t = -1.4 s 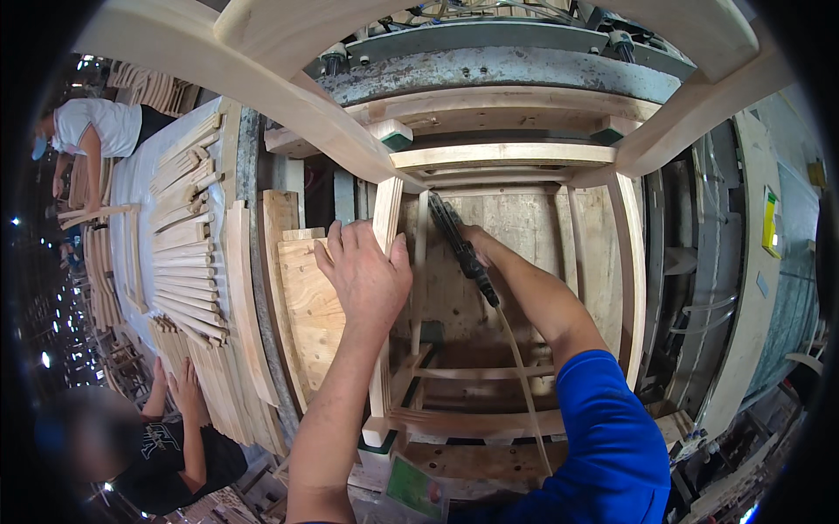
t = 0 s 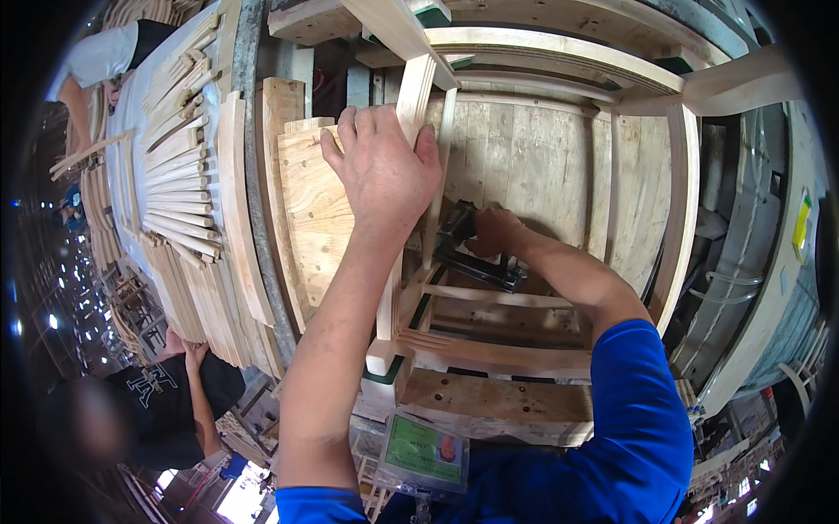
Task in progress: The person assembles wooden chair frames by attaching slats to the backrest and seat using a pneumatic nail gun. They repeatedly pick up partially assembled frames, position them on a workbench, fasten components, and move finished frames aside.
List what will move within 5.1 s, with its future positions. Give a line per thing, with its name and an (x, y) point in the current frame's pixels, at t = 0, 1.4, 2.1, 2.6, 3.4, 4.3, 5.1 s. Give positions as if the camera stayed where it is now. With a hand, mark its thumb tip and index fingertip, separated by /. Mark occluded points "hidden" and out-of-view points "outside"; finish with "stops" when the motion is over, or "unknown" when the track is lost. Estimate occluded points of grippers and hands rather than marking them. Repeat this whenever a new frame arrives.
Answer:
black pneumatic nail gun: (469, 249) (575, 159) (566, 162) (541, 203) (582, 223) (761, 389) (728, 395)
left hand: (422, 131)/(390, 114) (416, 135)/(382, 115) (411, 137)/(376, 116) (422, 135)/(391, 112) (424, 129)/(392, 102) (405, 165)/(354, 113) (389, 228)/(352, 180)
right hand: (471, 243)/(485, 233) (583, 133)/(558, 150) (580, 141)/(557, 148) (537, 209)/(534, 200) (569, 249)/(567, 237) (749, 419)/(771, 406) (705, 408)/(711, 401)

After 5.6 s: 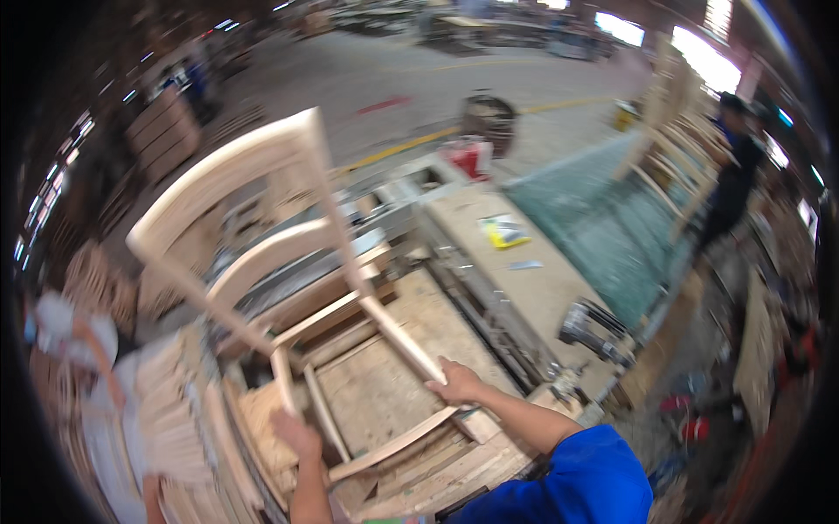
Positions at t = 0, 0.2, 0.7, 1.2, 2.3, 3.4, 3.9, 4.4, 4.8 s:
wooden chair frame: (319, 318) (317, 313) (306, 285) (299, 224) (684, 110) (639, 131) (645, 158) stops
left hand: (304, 427)/(277, 406) (296, 423)/(277, 404) (294, 416)/(276, 404) (280, 436)/(260, 422) (683, 235)/(676, 247) (603, 295)/(586, 292) (554, 441)/(543, 440) outside outside
right hand: (431, 384)/(445, 357) (423, 373)/(425, 363) (450, 351)/(446, 343) (554, 368)/(542, 349) (719, 307)/(722, 307) (672, 200)/(674, 202) (676, 201)/(673, 194) (553, 443)/(546, 439) outside

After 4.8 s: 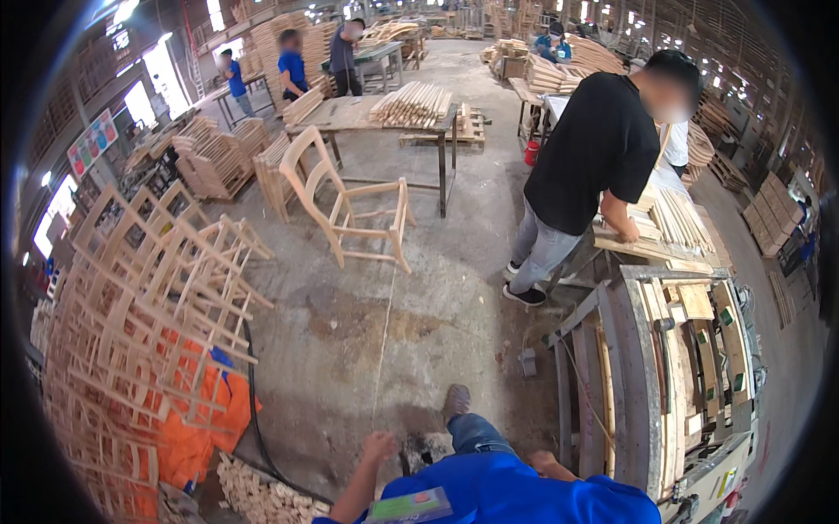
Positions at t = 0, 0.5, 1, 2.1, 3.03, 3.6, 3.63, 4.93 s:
wooden chair frame: (340, 212) (340, 212) (340, 212) (358, 249) (710, 374) (783, 120) (787, 134) (762, 370)
left hand: (396, 426)/(397, 430) (339, 327)/(341, 331) (303, 186)/(290, 191) (399, 144)/(399, 145) outside (721, 159)/(741, 200) (727, 161)/(746, 202) (756, 323)/(748, 329)
right hand: (524, 459)/(524, 461) (466, 302)/(464, 306) (427, 338)/(428, 343) (358, 418)/(356, 421) (394, 513)/outside outside unknown

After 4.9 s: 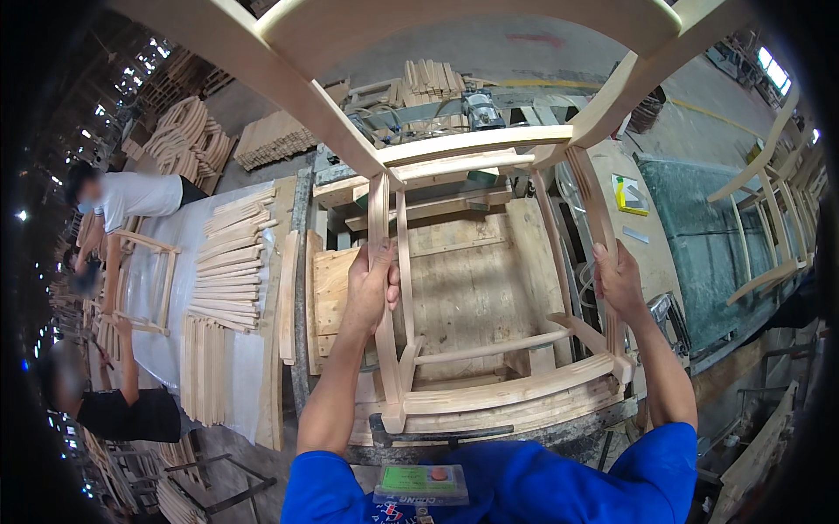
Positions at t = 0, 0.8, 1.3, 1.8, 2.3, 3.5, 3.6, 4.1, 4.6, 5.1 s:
wooden chair frame: (475, 141) (453, 191) (435, 200) (428, 201) stops
left hand: (384, 241)/(393, 247) (403, 256)/(401, 256) (380, 299)/(367, 268) (370, 295)/(358, 264) (373, 301)/(358, 271) (362, 279)/(338, 262) (371, 282)/(344, 265) stops
right hand: (595, 245)/(595, 253) (529, 247)/(535, 255) (523, 285)/(529, 275) (514, 285)/(519, 276) (519, 292)/(517, 290) (544, 300)/(548, 286) (568, 311)/(575, 295) (654, 361)/(656, 356) stops

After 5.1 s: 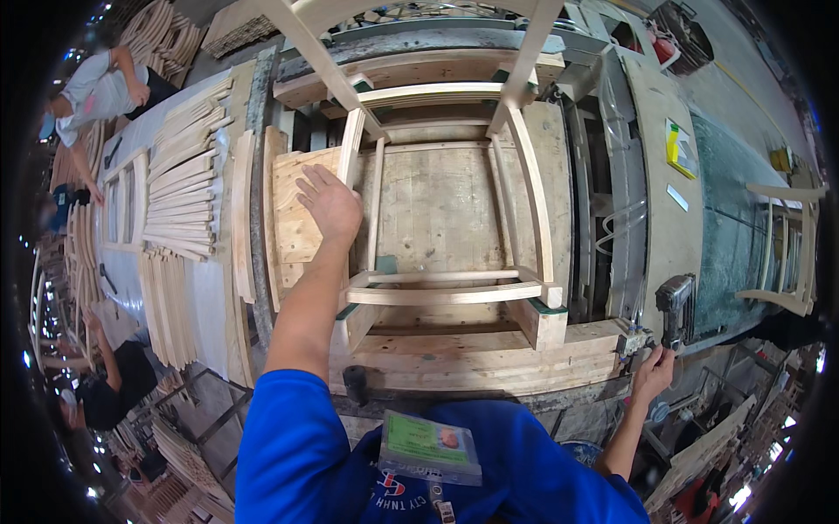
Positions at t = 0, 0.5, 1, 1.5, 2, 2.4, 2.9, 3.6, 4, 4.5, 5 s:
black pneumatic nail gun: (676, 308) (676, 308) (676, 308) (676, 308) (676, 308) (676, 308) (676, 308) (673, 303) (690, 284) (547, 260) (538, 261)
black rubber mallet: (357, 384) (357, 384) (365, 385) (486, 348) hidden (723, 322) (390, 379) (404, 391) stops
left hand: (349, 193)/(314, 166) (352, 195)/(312, 168) (334, 242)/(315, 224) (336, 235)/(310, 222) (354, 229)/(310, 208) (348, 233)/(304, 212) (353, 235)/(311, 208) (452, 260)/(440, 234) (576, 340)/(575, 317) (576, 283)/(590, 287) (565, 276)/(590, 283)
right hand: (662, 346)/(660, 351) (652, 340)/(653, 339) (406, 392)/(403, 382) (532, 366)/(533, 374) unknown

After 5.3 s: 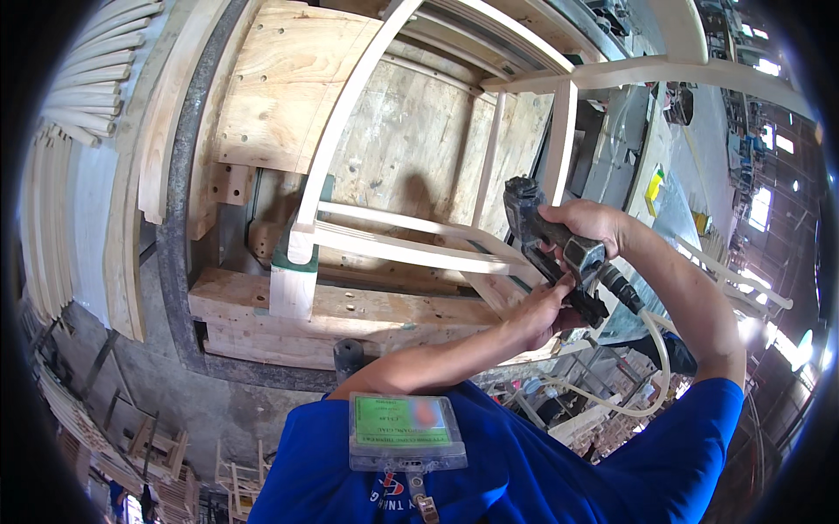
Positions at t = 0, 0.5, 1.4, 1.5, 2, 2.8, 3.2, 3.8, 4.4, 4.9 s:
black pneumatic nail gun: (556, 249) (547, 120) (545, 106) (538, 123) (476, 40) (489, 109) (406, 214) (393, 220) (443, 149) (392, 116)
left hand: (574, 275)/(588, 284) (491, 93)/(500, 99) (502, 85)/(514, 97) (491, 103)/(501, 126) (414, 45)/(443, 48) (405, 98)/(448, 101) (374, 221)/(390, 222) (367, 237)/(377, 238) (435, 110)/(405, 103) (384, 48)/(363, 22)
right hand: (543, 210)/(543, 241) (529, 145)/(532, 113) (532, 140)/(538, 123) (533, 159)/(532, 137) (482, 85)/(466, 66) (510, 131)/(496, 81) (430, 167)/(400, 177) (416, 171)/(389, 185) (444, 124)/(435, 145) (396, 94)/(385, 106)

